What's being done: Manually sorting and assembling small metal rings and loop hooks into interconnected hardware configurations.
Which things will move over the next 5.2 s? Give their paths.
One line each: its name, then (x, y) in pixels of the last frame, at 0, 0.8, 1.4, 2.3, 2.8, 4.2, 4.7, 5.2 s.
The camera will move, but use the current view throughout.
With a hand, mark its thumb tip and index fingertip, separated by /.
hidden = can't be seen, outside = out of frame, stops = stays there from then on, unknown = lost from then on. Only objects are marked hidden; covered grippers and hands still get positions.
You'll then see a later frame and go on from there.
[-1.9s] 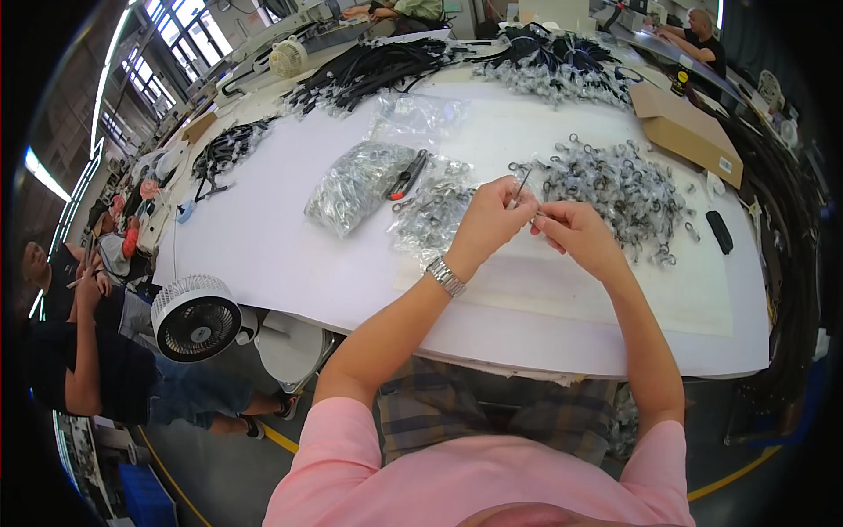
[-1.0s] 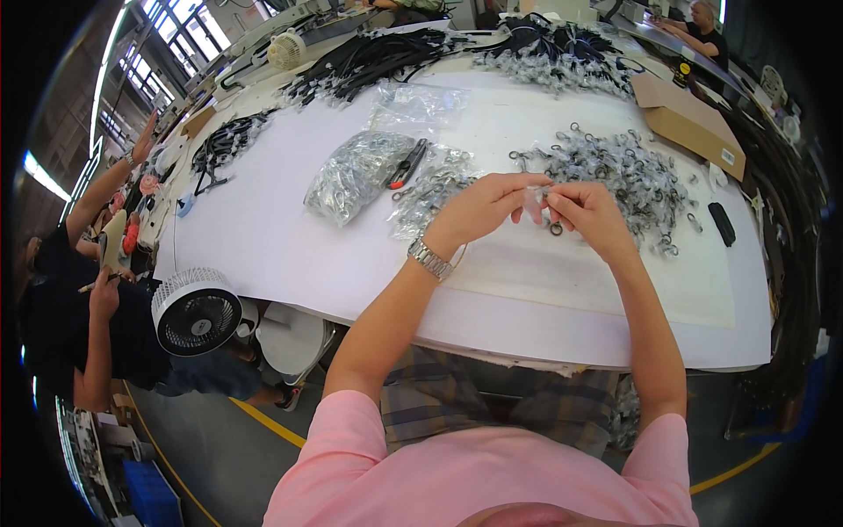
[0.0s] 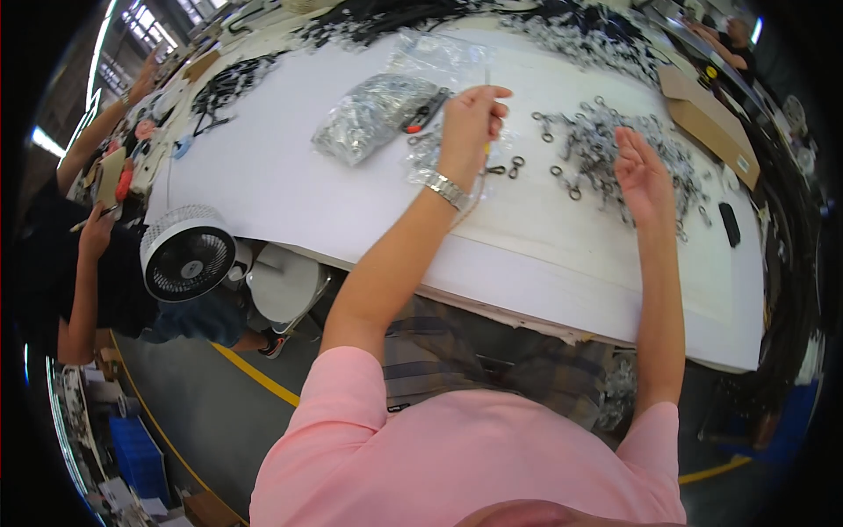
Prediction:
thin awl with yellow cord: (486, 92) (459, 83) (506, 125) (526, 147) (534, 147) (538, 147) (532, 149) (544, 144)
metal swivel hook with clear sleeve: hidden (508, 132) (534, 140) (549, 166) (553, 169) (560, 167) (554, 176) (549, 145)
left hand: (494, 89)/(510, 94) (469, 80)/(482, 84) (529, 136)/(520, 139) (546, 162)/(544, 166) (551, 158)/(544, 166) (555, 153)/(546, 163) (561, 154)/(559, 161) (556, 151)/(556, 150)
right hand: (640, 136)/(624, 127) (514, 140)/(517, 145) (543, 133)/(537, 144) (560, 157)/(559, 147) (555, 180)/(559, 185) (561, 167)/(563, 180) (553, 174)/(549, 187) (561, 136)/(546, 136)

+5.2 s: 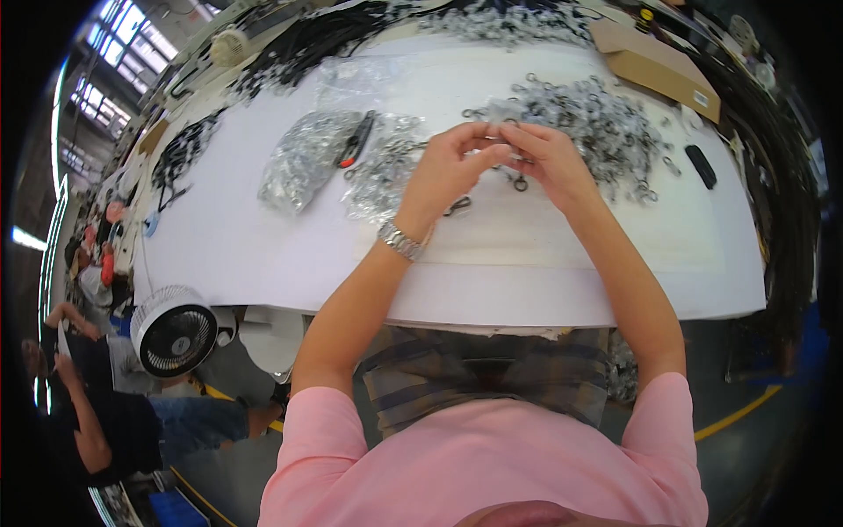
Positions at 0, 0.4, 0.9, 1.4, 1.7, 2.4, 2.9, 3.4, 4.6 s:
thin awl with yellow cord: (494, 139) (503, 132) (511, 145) (478, 147) (488, 148) (482, 147) (473, 141) (476, 147) (498, 128)
metal swivel hook with clear sleeve: (501, 138) (533, 145) (540, 140) (507, 140) (517, 142) (516, 139) (512, 148) (516, 136) (537, 143)
left hand: (507, 144)/(509, 142) (520, 142)/(523, 138) (531, 156)/(527, 164) (513, 154)/(509, 157) (517, 155)/(517, 149) (513, 147)/(515, 144) (505, 135)/(509, 138) (508, 137)/(503, 147) (519, 146)/(514, 149)
right hand: (511, 126)/(497, 128) (547, 120)/(531, 120) (558, 111)/(537, 112) (530, 118)/(511, 124) (532, 124)/(516, 131) (539, 124)/(526, 128) (549, 119)/(532, 123) (543, 123)/(525, 130) (544, 129)/(534, 119)

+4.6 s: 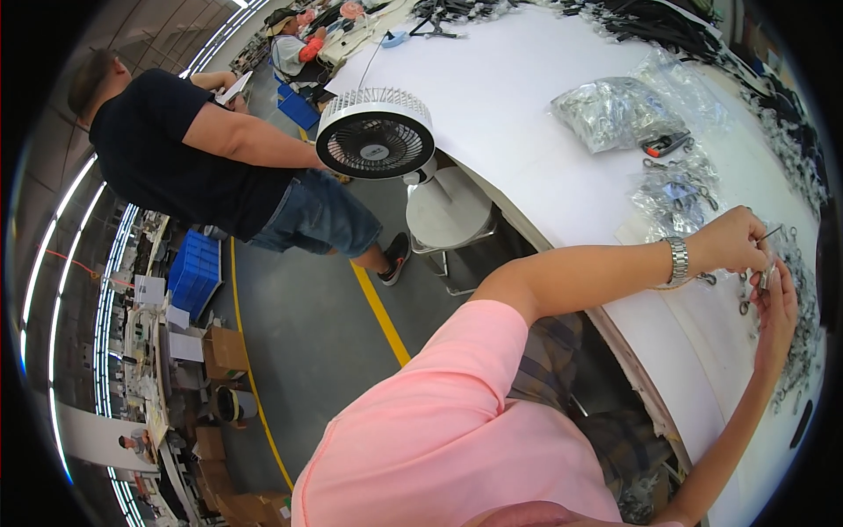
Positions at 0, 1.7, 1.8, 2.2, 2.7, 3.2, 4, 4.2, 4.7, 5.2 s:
thin awl with yellow cord: (760, 240) hidden hidden hidden hidden hidden hidden (742, 219) (735, 201) (740, 239)
metal swivel hook with clear sleeve: (765, 275) (773, 300) (772, 297) (767, 275) hidden hidden hidden hidden hidden hidden
metal swivel hook with clear sleeve: hidden hidden hidden hidden (705, 200) (750, 232) (747, 257) (743, 257) (758, 263) (754, 267)
left hand: (762, 269)/(756, 266) (756, 298)/(754, 306) (755, 294)/(753, 301) (758, 253)/(760, 259) (718, 146)/(727, 157) (752, 229)/(744, 218) (755, 239)/(738, 245) (758, 234)/(741, 245) (756, 231)/(746, 234) (757, 262)/(750, 270)
right hand: (774, 269)/(770, 251) (770, 305)/(763, 304) (769, 302)/(761, 300) (777, 283)/(767, 280) (713, 204)/(718, 197) (750, 229)/(744, 238) (750, 269)/(738, 274) (745, 268)/(742, 277) (759, 253)/(749, 249) (773, 255)/(757, 247)

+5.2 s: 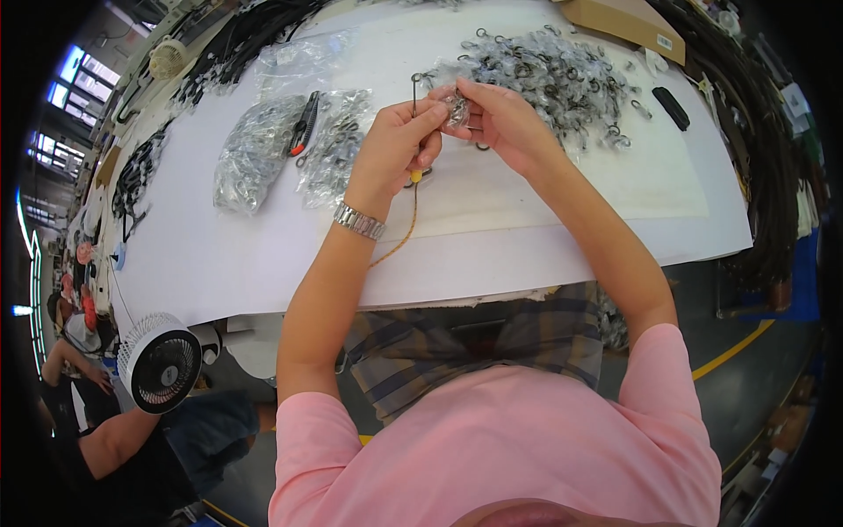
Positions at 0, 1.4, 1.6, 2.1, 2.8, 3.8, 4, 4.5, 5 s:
thin awl with yellow cord: (415, 113) (404, 118) (399, 112) (415, 118) (418, 110) (420, 80) (386, 80) hidden hidden
metal swivel hook with clear sleeve: (454, 111) (449, 113) (448, 101) (456, 103) (464, 104) (488, 105) (490, 101) (497, 97) (489, 98)
left hand: (448, 105)/(454, 117) (441, 105)/(445, 104) (437, 101)/(443, 96) (445, 107)/(439, 91) (454, 100)/(460, 103) (450, 107)/(452, 99) (412, 86)/(414, 80) (479, 111)/(492, 108) (473, 103)/(480, 103)
right hand: (460, 80)/(441, 95) (487, 76)/(464, 82) (481, 75)/(458, 84) (474, 85)/(452, 88) (467, 103)/(455, 89) (496, 94)/(489, 103) (503, 87)/(492, 96) (506, 89)/(510, 103) (499, 91)/(497, 100)

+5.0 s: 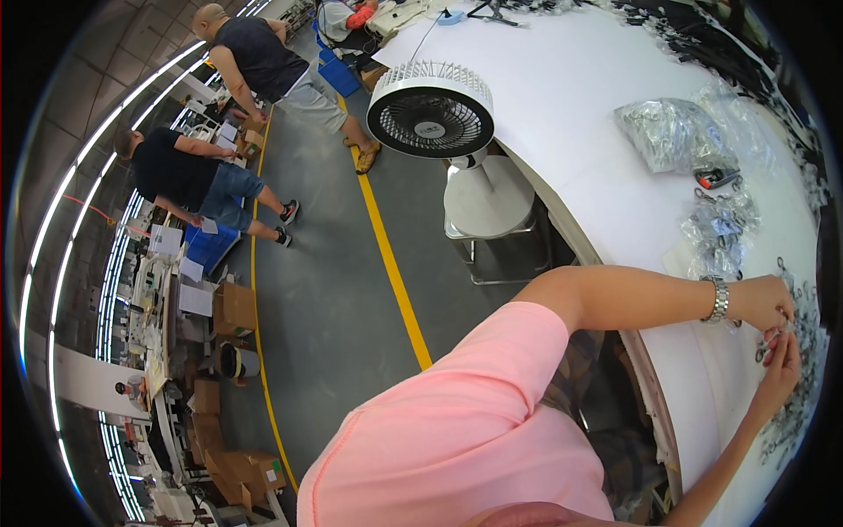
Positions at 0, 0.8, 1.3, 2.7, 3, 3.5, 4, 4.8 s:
thin awl with yellow cord: hidden hidden hidden hidden hidden (771, 305) (774, 308) (764, 285)
metal swivel hook with clear sleeve: hidden (742, 280) (743, 281) (770, 326) (761, 342) (768, 334) (768, 335) (774, 318)
left hand: (778, 323)/(777, 328) (780, 222)/(785, 235) (752, 194)/(757, 204) (762, 329)/(757, 329) (757, 338)/(751, 339) (770, 325)/(760, 327) (772, 322)/(768, 322) (775, 310)/(767, 314)

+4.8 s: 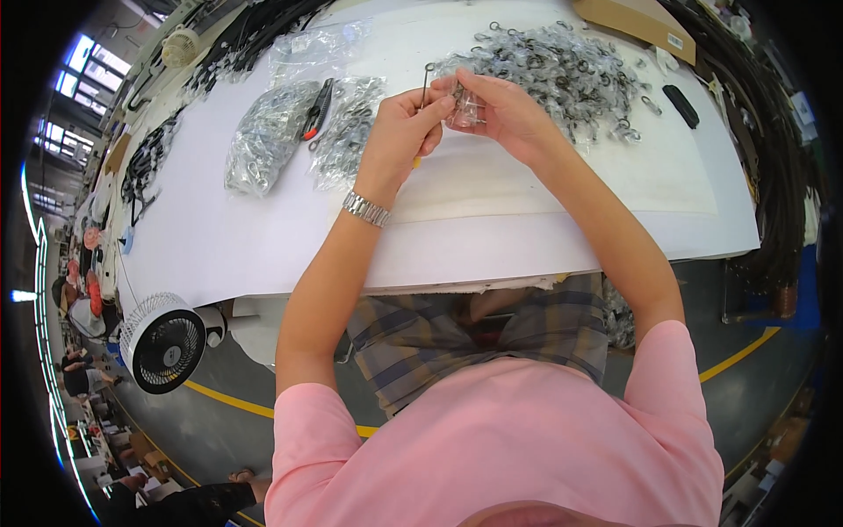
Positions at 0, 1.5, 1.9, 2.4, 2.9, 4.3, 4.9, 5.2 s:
thin awl with yellow cord: (421, 108) (418, 106) (406, 103) (415, 115) (418, 110) (408, 105) (444, 117) hidden
metal swivel hook with clear sleeve: (462, 104) (441, 107) (457, 98) (457, 95) (456, 94) (437, 114) (459, 115) (449, 106)
left hand: (455, 99)/(458, 111) (446, 99)/(453, 102) (444, 93)/(447, 96) (454, 103)/(449, 113) (455, 94)/(452, 111) (438, 105)/(442, 102) (449, 118)/(472, 105) (443, 112)/(463, 111)
right hand: (461, 71)/(440, 86) (484, 75)/(466, 88) (486, 69)/(469, 84) (482, 74)/(461, 82) (471, 86)/(453, 90) (458, 122)/(460, 128) (466, 111)/(474, 130) (461, 109)/(466, 131)

